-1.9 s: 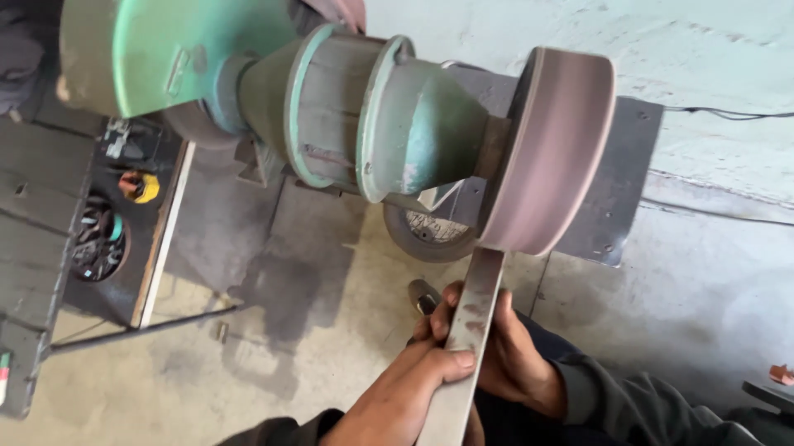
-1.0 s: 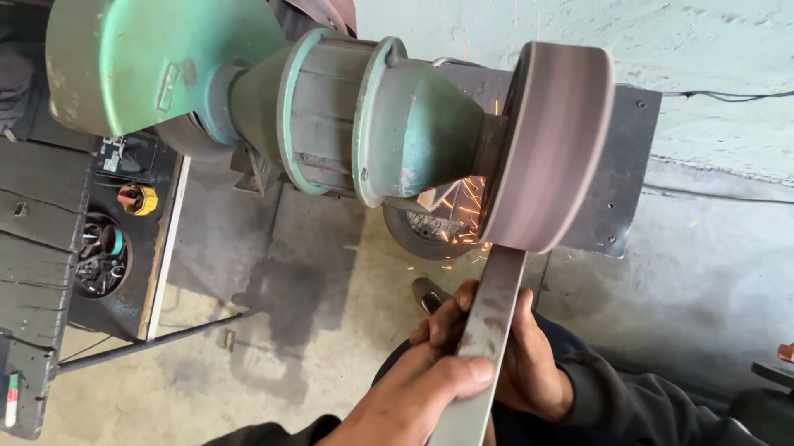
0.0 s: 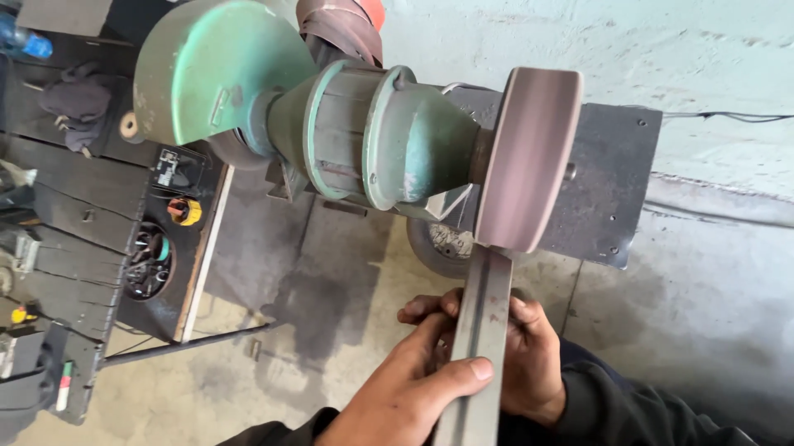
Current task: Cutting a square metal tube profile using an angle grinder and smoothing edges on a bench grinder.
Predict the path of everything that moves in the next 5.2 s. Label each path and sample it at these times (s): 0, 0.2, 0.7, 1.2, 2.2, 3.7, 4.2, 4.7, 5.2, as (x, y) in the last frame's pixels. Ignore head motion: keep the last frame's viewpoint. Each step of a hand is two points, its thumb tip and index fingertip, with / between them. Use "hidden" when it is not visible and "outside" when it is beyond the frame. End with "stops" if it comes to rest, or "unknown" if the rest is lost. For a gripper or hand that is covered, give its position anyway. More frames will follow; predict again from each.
square steel tube: (479, 347) (503, 348) (504, 344) (525, 354) (456, 381) (505, 365) (464, 376) (469, 366) (446, 351)
left hand: (473, 370)/(493, 332) (504, 378)/(505, 322) (502, 347)/(506, 318) (524, 367)/(536, 348) (448, 431)/(471, 384) outside/(517, 378) (461, 445)/(433, 337) (463, 425)/(438, 328) (435, 339)/(457, 309)
right hand: (513, 300)/(450, 313) (522, 297)/(469, 322) (520, 278)/(465, 306) (558, 299)/(490, 321) (496, 349)/(435, 342) (538, 340)/(464, 343) (507, 364)/(456, 333) (534, 356)/(472, 331) (504, 317)/(464, 303)

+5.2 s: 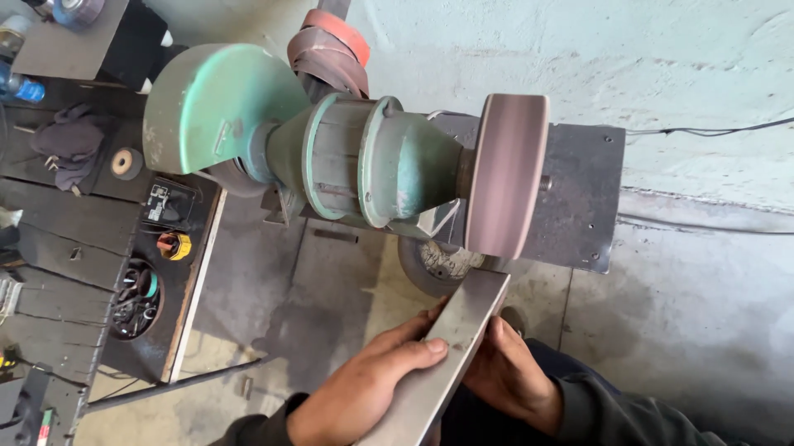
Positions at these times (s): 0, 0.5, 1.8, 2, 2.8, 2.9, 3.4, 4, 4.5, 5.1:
square steel tube: (444, 359) (427, 348) (483, 340) (483, 334) (494, 316) (495, 317) (492, 312) (498, 326) (488, 338) (490, 327)
left hand: (433, 344)/(452, 317) (435, 299)/(458, 308) (460, 379)/(464, 328) (456, 373)/(466, 327) (465, 338)/(478, 303) (465, 338)/(478, 302) (465, 334)/(478, 296) (464, 353)/(476, 311) (478, 385)/(492, 360) (497, 361)/(483, 342)
right hand: (497, 324)/(458, 313) (493, 290)/(442, 281) (485, 358)/(481, 327) (482, 349)/(478, 322) (496, 325)/(498, 306) (497, 326)/(499, 307) (494, 315)/(495, 296) (499, 345)/(500, 326) (514, 307)/(465, 307) (514, 273)/(468, 293)

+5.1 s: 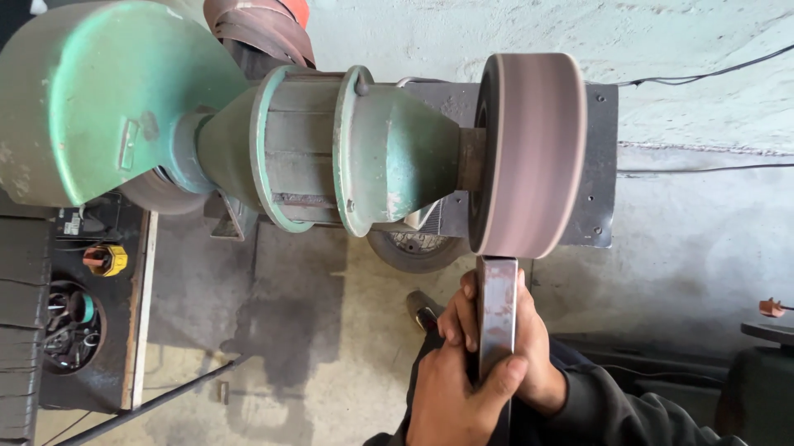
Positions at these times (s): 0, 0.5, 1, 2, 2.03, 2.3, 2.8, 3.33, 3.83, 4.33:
square steel tube: (498, 328) (494, 325) (496, 335) (480, 389) (478, 389) (469, 401) (451, 417) (434, 422) (362, 429) (353, 381)
left hand: (514, 369)/(487, 340) (510, 358)/(483, 340) (514, 377)/(492, 354) (453, 436)/(473, 376) (444, 434)/(471, 384) outside/(472, 406) outside/(451, 394) (400, 427)/(405, 392) outside/(336, 399) (340, 404)/(319, 356)
right hand: (517, 266)/(469, 294) (496, 277)/(467, 281) (518, 271)/(467, 296) outside/(460, 371) outside/(461, 367) outside/(454, 357) outside/(429, 385) outside/(474, 366) outside/(370, 375) (409, 355)/(408, 332)

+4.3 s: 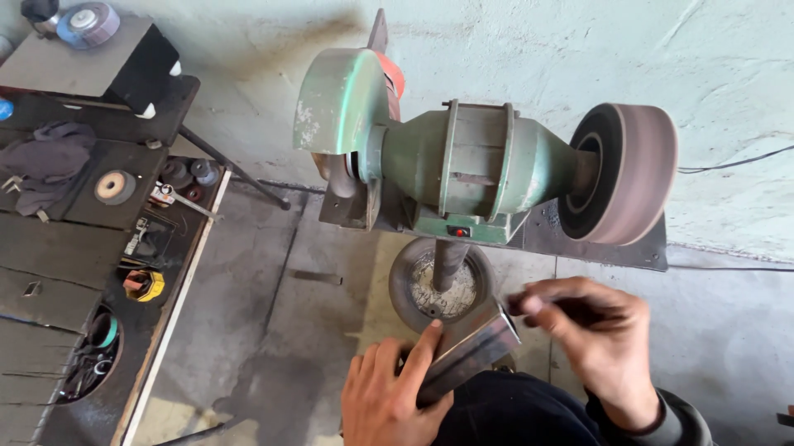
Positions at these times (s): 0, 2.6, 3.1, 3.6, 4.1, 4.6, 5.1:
square steel tube: (462, 354) hidden outside outside outside outside outside
right hand: (529, 316)/(530, 295) (230, 351)/(238, 347) outside outside outside outside outside

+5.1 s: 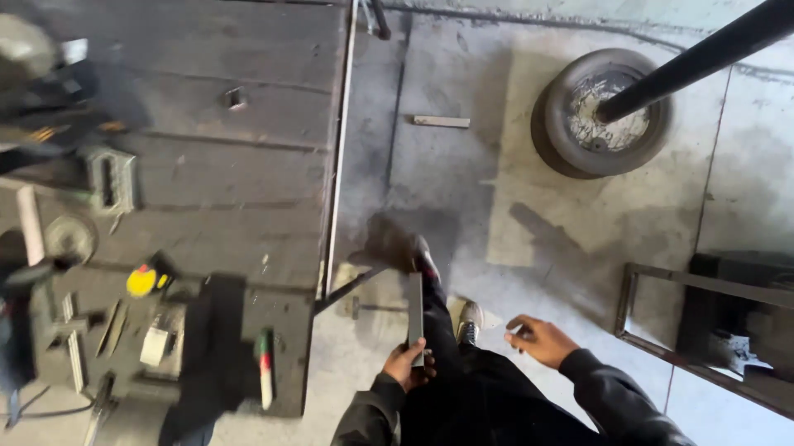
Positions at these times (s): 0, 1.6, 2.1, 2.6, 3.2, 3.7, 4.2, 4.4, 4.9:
square steel tube: (416, 322) hidden (314, 207) (157, 225) (264, 239) (235, 238) (232, 221) (234, 222) (208, 253)
square steel tube: (440, 121) (447, 181) (364, 87) (152, 193) (246, 219) (214, 213) (215, 182) (217, 183) (153, 186)
right hand: (508, 338)/(510, 332) (467, 215)/(461, 215) (398, 141)/(383, 134) (220, 238)/(194, 222) (254, 267)/(222, 249) (216, 266)/(172, 267) (228, 237)/(188, 234) (225, 242)/(185, 239) (214, 241)/(163, 231)

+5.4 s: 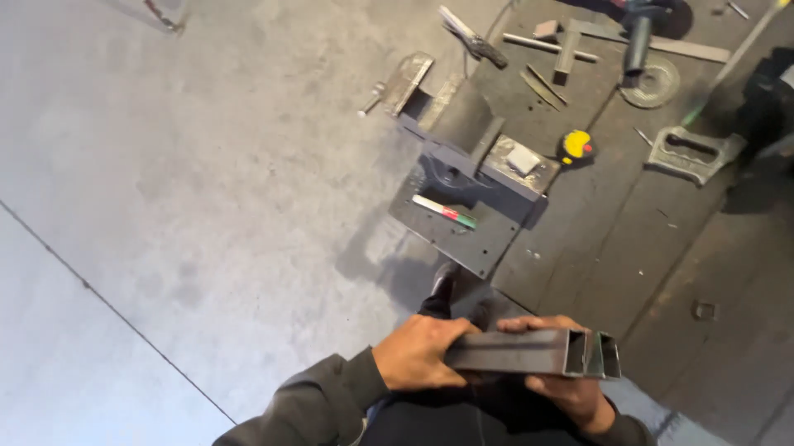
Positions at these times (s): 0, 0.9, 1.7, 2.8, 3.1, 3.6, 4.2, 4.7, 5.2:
square steel tube: (511, 352) (359, 212) (421, 99) (429, 94) (427, 120) (426, 135) (425, 127) (431, 99) (429, 111)
metal vise handle: (376, 97) (376, 97) (376, 97) (376, 97) (376, 97) (395, 85) (388, 74) stops
left hand: (468, 388)/(476, 349) (368, 151)/(372, 149) (431, 47)/(461, 53) (436, 56)/(480, 58) (424, 46)/(419, 52) (408, 23)/(420, 42) (426, 33)/(400, 36) (463, 35)/(469, 42) (463, 44)/(463, 50)
right hand: (532, 391)/(533, 334) (345, 254)/(360, 232) (389, 128)/(398, 134) (382, 129)/(401, 155) (388, 145)/(405, 162) (391, 164)/(410, 176) (393, 156)/(406, 160) (392, 135)/(406, 143) (401, 160)/(410, 173)

